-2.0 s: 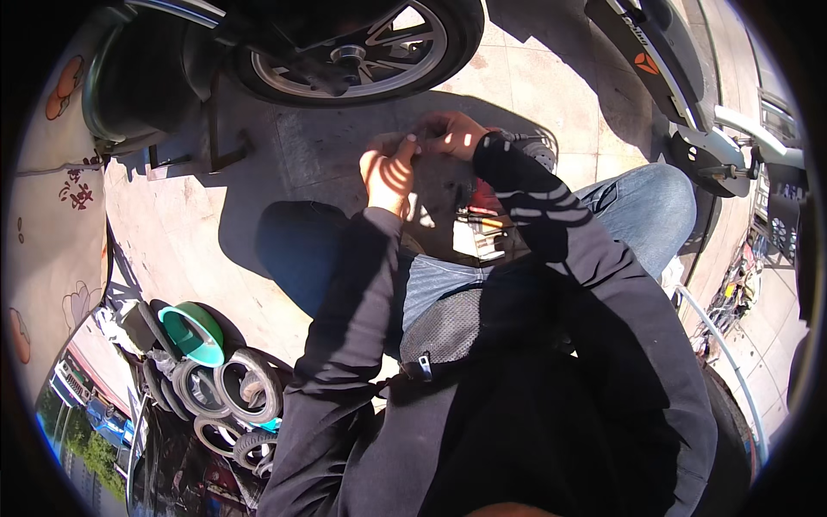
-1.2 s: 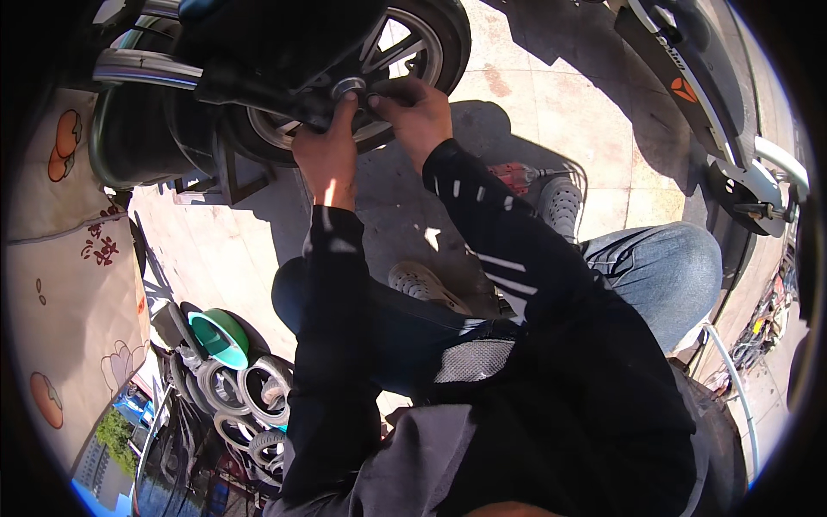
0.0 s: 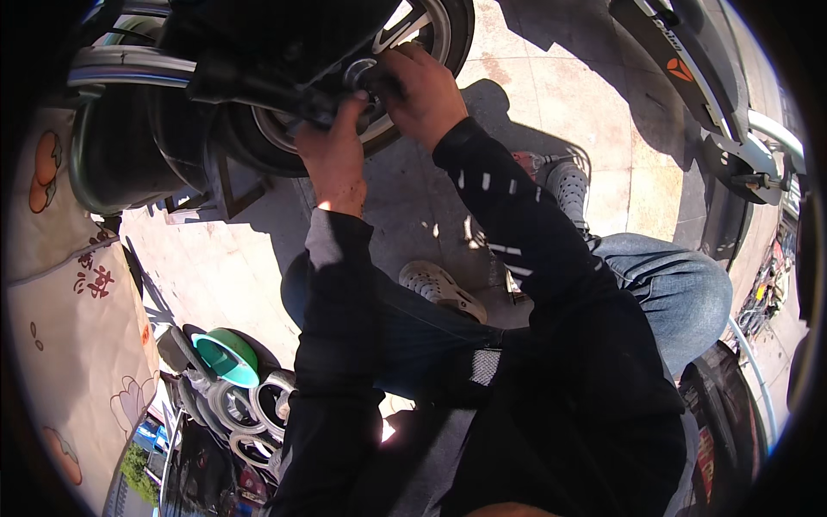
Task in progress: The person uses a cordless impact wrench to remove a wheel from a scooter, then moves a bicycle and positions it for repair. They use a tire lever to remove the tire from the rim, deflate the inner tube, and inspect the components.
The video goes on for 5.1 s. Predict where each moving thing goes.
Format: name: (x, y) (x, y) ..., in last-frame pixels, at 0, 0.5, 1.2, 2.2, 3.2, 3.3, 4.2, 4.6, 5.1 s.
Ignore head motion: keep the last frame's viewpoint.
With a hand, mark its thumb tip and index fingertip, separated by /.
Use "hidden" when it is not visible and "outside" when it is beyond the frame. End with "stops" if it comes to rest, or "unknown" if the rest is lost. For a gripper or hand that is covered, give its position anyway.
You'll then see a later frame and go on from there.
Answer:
left hand: (361, 96)/(343, 89) (351, 96)/(336, 94) (342, 96)/(332, 98) (294, 150)/(309, 122) (319, 157)/(320, 139) (324, 135)/(324, 121) (300, 186)/(300, 173) (301, 173)/(308, 165) (308, 169)/(304, 165)
right hand: (379, 85)/(379, 68) (373, 93)/(375, 80) outside (365, 24)/(370, 20) outside/(295, 28) outside outside/(324, 19) outside/(318, 24) (313, 6)/(307, 33)

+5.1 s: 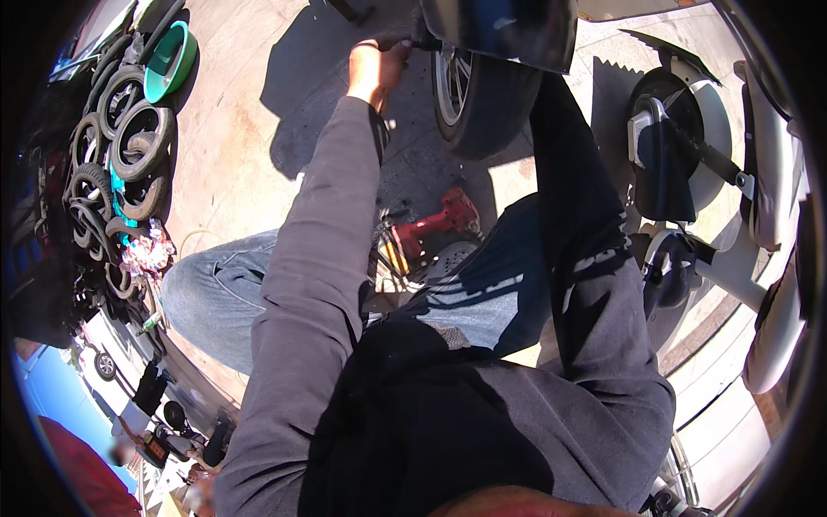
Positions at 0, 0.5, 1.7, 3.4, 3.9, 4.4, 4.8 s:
red cordless impact wrench: (437, 222) (437, 222) (437, 222) (392, 178) (387, 160) (366, 147) (259, 108)
left hand: (408, 43)/(407, 40) (403, 44)/(401, 37) (392, 27)/(394, 39) (386, 196)/(392, 184) (399, 173)/(403, 165) (382, 169)/(383, 151) (299, 128)/(308, 117)
right hand: (542, 19)/(515, 19) (527, 16)/(502, 18) (523, 16)/(499, 19) (457, 199)/(458, 198) (414, 269)/(415, 273) (444, 192)/(464, 180) (372, 87)/(392, 76)

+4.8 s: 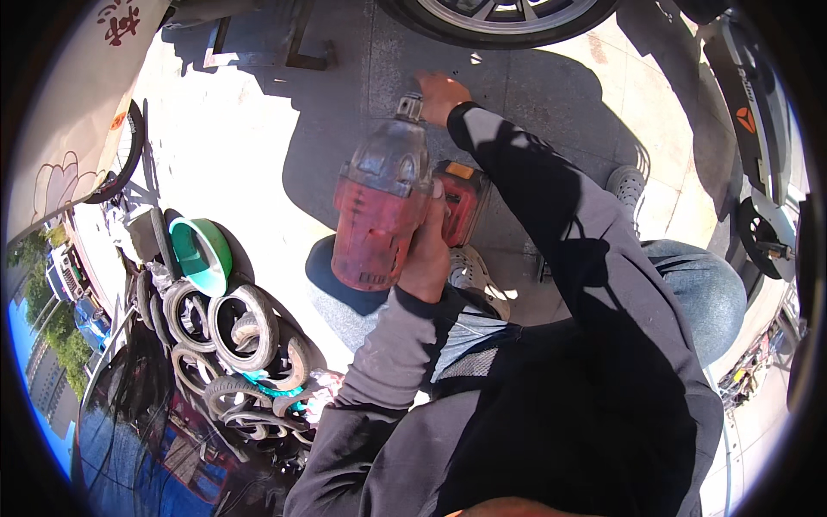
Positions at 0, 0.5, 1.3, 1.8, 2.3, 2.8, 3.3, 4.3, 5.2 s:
red cordless impact wrench: (385, 207) (349, 285) (436, 146) (445, 95) (421, 106) (378, 100) (375, 100) (383, 103) (376, 107)
long metal socket: hidden (366, 62) (569, 105) (518, 11) (486, 27) (436, 29) (428, 28) (395, 44) (394, 49)
small metal hand wrench: hidden hidden (677, 97) outside hidden hidden hidden outside outside
left hand: (437, 188)/(429, 169) (370, 273)/(371, 260) (481, 186)/(482, 164) (500, 108)/(491, 109) (461, 107)/(456, 101) (414, 92)/(416, 110) (401, 94)/(407, 104) (382, 100)/(400, 106) (382, 103)/(393, 115)
right hand: (417, 98)/(421, 74) (370, 80)/(363, 59) (620, 151)/(548, 80) outside (659, 19)/outside (618, 6)/(604, 4) (561, 18)/(555, 8) outside outside

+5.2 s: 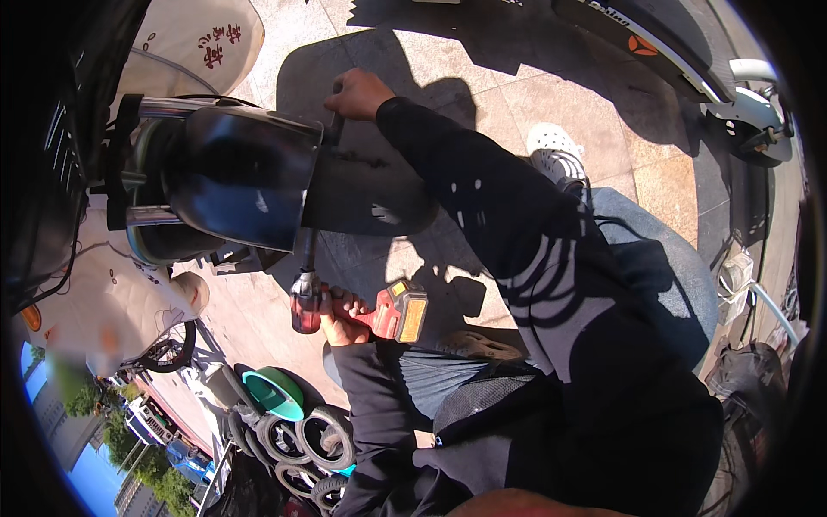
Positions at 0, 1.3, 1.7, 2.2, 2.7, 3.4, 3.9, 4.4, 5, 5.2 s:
red cordless impact wrench: (315, 305) (313, 299) (314, 305) (314, 311) (317, 315) (410, 280) stops
long metal socket: (310, 249) (315, 229) (314, 232) (311, 239) (314, 255) hidden hidden (443, 291) stops
left hand: (323, 291)/(335, 293) (332, 286)/(342, 290) (332, 288)/(341, 291) (332, 290)/(341, 292) (328, 311)/(342, 306) (465, 271)/(453, 263) (437, 224)/(431, 227) (325, 211)/(326, 209) (317, 213)/(322, 216) (264, 231)/(278, 204)
right hand: (325, 103)/(337, 96) (343, 83)/(349, 80) (348, 80)/(353, 79) (338, 84)/(346, 85) (421, 86)/(427, 81) (486, 237)/(482, 223) (439, 37)/(434, 39) (377, 68)/(366, 75) (369, 94)/(365, 95) (366, 86)/(362, 90)

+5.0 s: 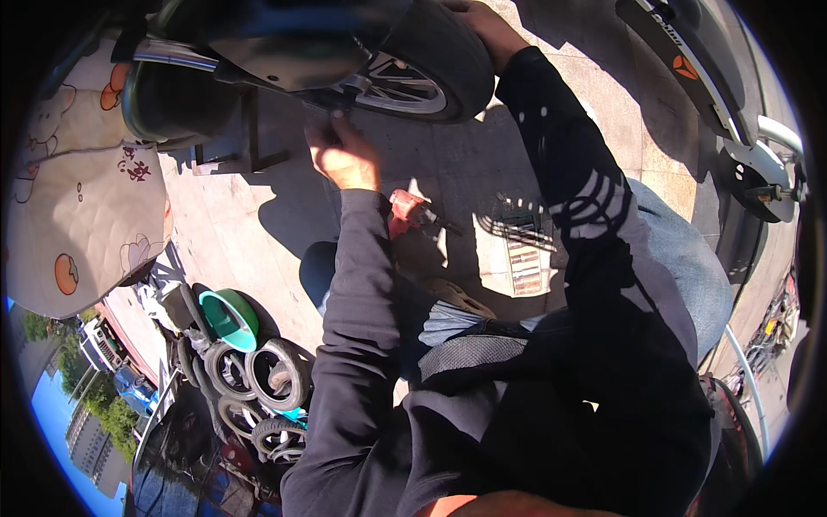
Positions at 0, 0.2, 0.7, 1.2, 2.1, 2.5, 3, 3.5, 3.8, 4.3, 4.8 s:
red cordless impact wrench: (406, 211) (406, 211) (406, 211) (406, 211) (406, 211) (406, 211) (404, 225) (426, 173) (347, 140) (486, 181) (499, 156)
left hand: (331, 116)/(334, 123) (266, 128)/(285, 106) (251, 104)/(266, 80) (268, 106)/(269, 99) (316, 115)/(303, 99) (270, 88)/(277, 75) (310, 54)/(314, 45) (431, 174)/(428, 174) (368, 146)/(366, 133) (504, 155)/(496, 154) (520, 125)/(506, 131)
right hand: (422, 14)/(414, 17) (423, 5)/(414, 11) (424, 40)/(419, 40) (381, 15)/(378, 18) (367, 34)/(369, 37) (481, 89)/(483, 83) (418, 234)/(434, 210) (479, 194)/(484, 172) (524, 252)/(531, 242) (543, 226)/(554, 209) (532, 239)/(536, 235)

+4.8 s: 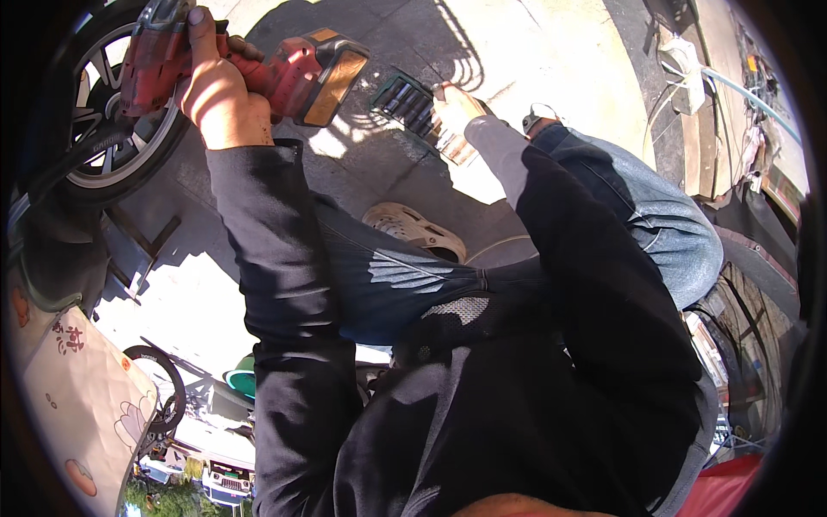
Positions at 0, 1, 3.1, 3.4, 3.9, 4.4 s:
red cordless impact wrench: (171, 62) (174, 54) hidden (419, 104) stops
left hand: (201, 17)/(217, 31) (209, 9)/(220, 26) (358, 101)/(345, 98) unknown
right hand: (431, 100)/(435, 94) (441, 121)/(439, 114) (386, 55)/(333, 89) unknown

